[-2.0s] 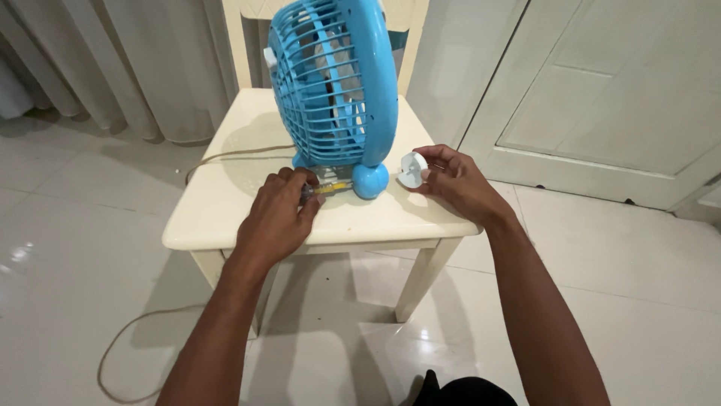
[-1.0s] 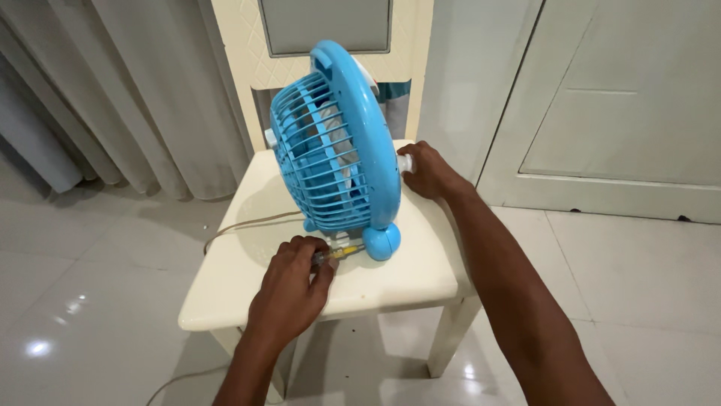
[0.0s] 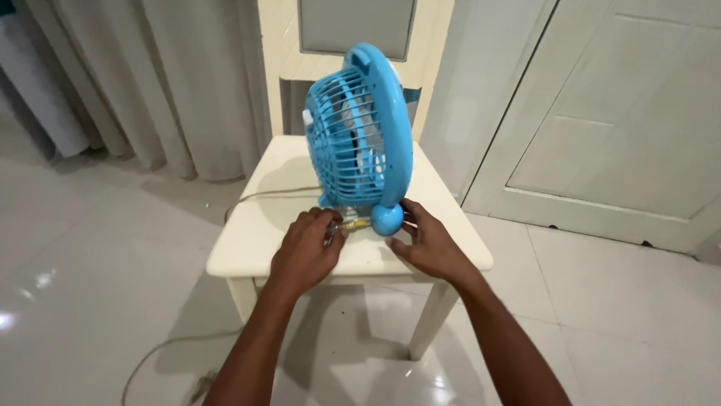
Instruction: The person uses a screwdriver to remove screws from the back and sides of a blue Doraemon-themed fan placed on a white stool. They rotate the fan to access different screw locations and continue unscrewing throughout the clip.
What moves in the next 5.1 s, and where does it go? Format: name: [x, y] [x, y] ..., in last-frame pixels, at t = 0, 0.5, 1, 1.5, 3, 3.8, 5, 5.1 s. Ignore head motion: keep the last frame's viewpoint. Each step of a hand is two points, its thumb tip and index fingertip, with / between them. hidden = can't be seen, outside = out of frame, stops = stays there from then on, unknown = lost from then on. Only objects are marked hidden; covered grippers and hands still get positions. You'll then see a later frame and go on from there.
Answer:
blue desk fan: [359, 140] [366, 139] [372, 132] [388, 132] [387, 132] [386, 127] [372, 133] [370, 134]
yellow and clear screwdriver: [350, 226] [350, 227] [318, 231] [275, 197] [277, 192] [283, 194] [407, 188] [408, 188]
left hand: [342, 232]/[338, 224] [338, 234]/[337, 224] [308, 243]/[308, 228] [275, 213]/[267, 199] [275, 208]/[271, 204] [280, 210]/[274, 199] [400, 214]/[397, 194] [399, 214]/[398, 194]
right hand: [390, 240]/[398, 199] [373, 227]/[396, 206] [395, 223]/[405, 199] [420, 215]/[418, 192] [470, 130]/[450, 143] [470, 129]/[450, 139] [451, 150]/[443, 142] [449, 152]/[441, 144]

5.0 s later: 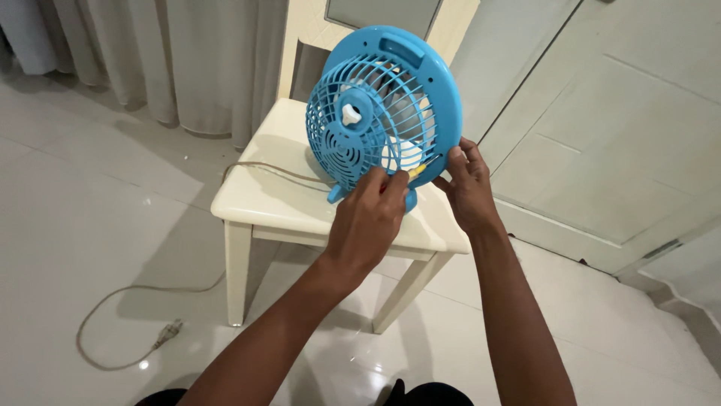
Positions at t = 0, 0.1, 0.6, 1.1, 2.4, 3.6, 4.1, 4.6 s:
left hand: [403, 196]/[405, 176] [402, 196]/[405, 176] [398, 200]/[418, 177] [400, 192]/[412, 176] [409, 183]/[404, 175] [401, 195]/[410, 177] [403, 194]/[409, 164] [418, 180]/[394, 183]
right hand: [455, 146]/[446, 138] [453, 148]/[444, 140] [451, 150]/[442, 141] [435, 167]/[440, 139] stops

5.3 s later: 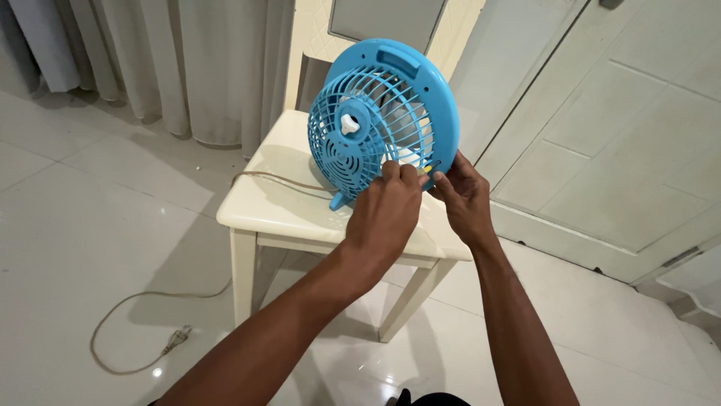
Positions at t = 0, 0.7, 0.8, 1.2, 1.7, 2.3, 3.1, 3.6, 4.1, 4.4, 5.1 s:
left hand: [424, 180]/[403, 184] [397, 199]/[409, 176] [410, 193]/[405, 182] [417, 186]/[399, 182] [401, 200]/[404, 184] [399, 202]/[414, 174] [405, 199]/[414, 175] [420, 181]/[398, 183] [404, 200]/[420, 170] [413, 192]/[409, 181] [400, 204]/[416, 168]

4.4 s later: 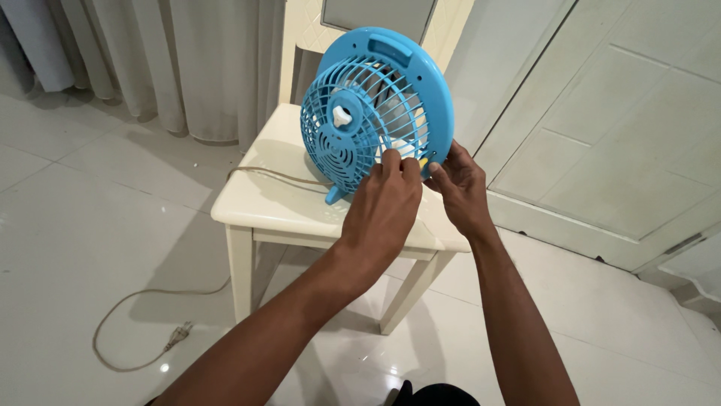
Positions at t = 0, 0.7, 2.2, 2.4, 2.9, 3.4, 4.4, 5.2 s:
left hand: [410, 184]/[406, 174] [397, 197]/[412, 160] [423, 174]/[394, 181] [422, 182]/[398, 175] [419, 176]/[393, 178] [409, 185]/[400, 162] [412, 178]/[400, 174] [417, 168]/[393, 177]

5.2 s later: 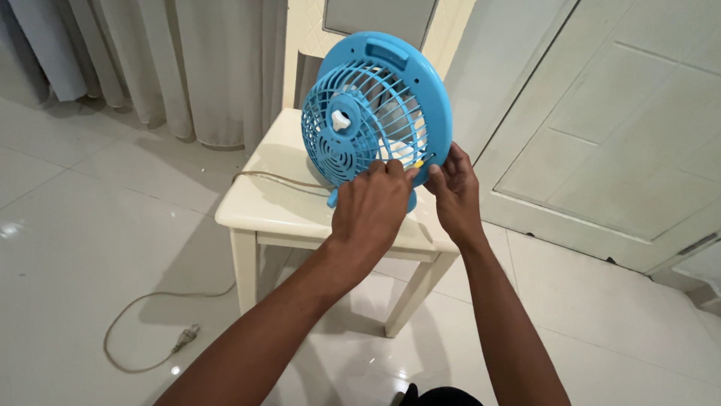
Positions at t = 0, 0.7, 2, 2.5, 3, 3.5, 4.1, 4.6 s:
blue desk fan: [376, 118] [379, 124] [372, 137] [401, 162] [402, 144] [375, 134] [362, 130] [362, 133]
yellow and clear screwdriver: [416, 167] [281, 61] [269, 74] [323, 90] [300, 77] [266, 80] [253, 86] [254, 91]
left hand: [414, 172]/[391, 181] [285, 75]/[287, 95] [326, 98]/[296, 101] [377, 126]/[339, 113] [357, 112]/[325, 105] [305, 94]/[286, 111] [288, 93]/[280, 116] [290, 97]/[285, 119]
right hand: [432, 165]/[441, 140] [440, 154]/[444, 141] [447, 153]/[419, 140] [437, 164]/[426, 162] [431, 181]/[427, 177] [434, 212]/[432, 200] [435, 219]/[430, 204] [436, 219]/[431, 206]

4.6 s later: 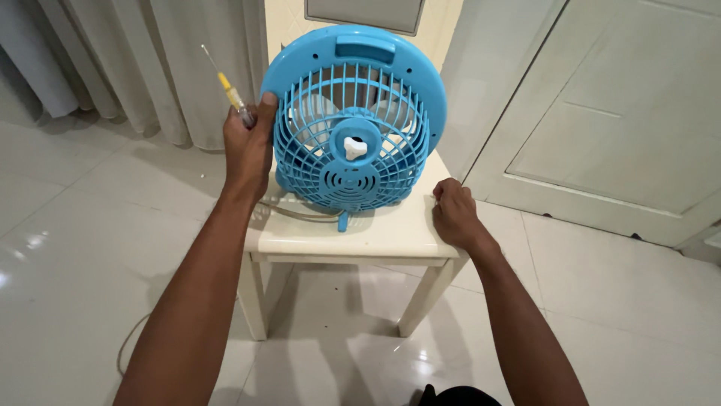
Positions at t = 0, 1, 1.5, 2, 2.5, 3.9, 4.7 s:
blue desk fan: [353, 125] [367, 118] [357, 111] [356, 113] [365, 109] [352, 110] [358, 108]
yellow and clear screwdriver: [230, 91] [251, 135] [251, 126] [230, 122] [322, 103] hidden hidden
left hand: [269, 95]/[268, 117] [264, 137]/[274, 149] [277, 143]/[269, 152] [249, 134]/[254, 138] [322, 130]/[309, 104] [396, 107]/[406, 62] [403, 108]/[402, 71]
right hand: [443, 207]/[437, 193] [471, 119]/[464, 108] [433, 44]/[426, 25] [431, 49]/[426, 31] [430, 53]/[431, 35] [423, 57]/[422, 43] [422, 66]/[424, 41]

